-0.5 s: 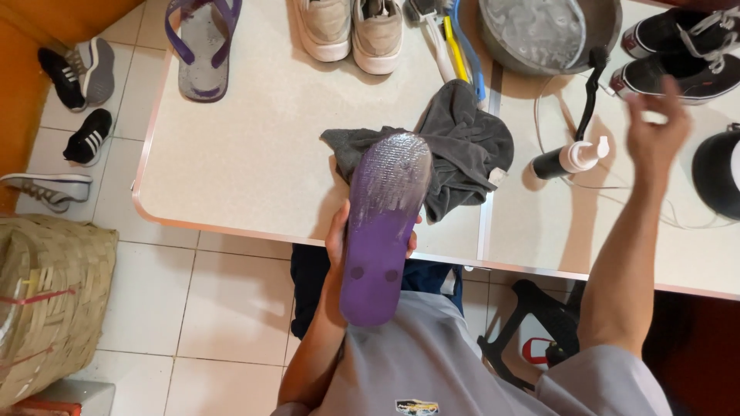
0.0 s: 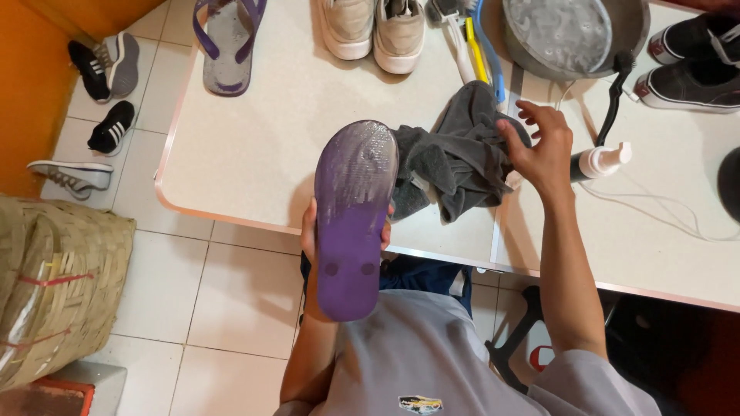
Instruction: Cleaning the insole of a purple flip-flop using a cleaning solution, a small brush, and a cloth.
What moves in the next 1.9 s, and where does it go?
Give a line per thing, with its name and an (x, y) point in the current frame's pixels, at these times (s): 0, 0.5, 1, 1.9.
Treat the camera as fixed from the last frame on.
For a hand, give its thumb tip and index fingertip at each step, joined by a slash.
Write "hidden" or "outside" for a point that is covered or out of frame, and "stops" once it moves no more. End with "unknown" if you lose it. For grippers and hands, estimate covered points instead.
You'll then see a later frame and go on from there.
purple flip-flop: (353, 220) (338, 219) (366, 238) (365, 226)
small dark gray cloth: (410, 171) (401, 170) (372, 152) (384, 128)
left hand: (305, 188)/(387, 206) (290, 194)/(367, 208) (346, 200)/(386, 193) (337, 189)/(387, 191)
right hand: (498, 124)/(518, 104) (408, 156)/(422, 148) (371, 172)/(372, 171) (392, 128)/(393, 126)

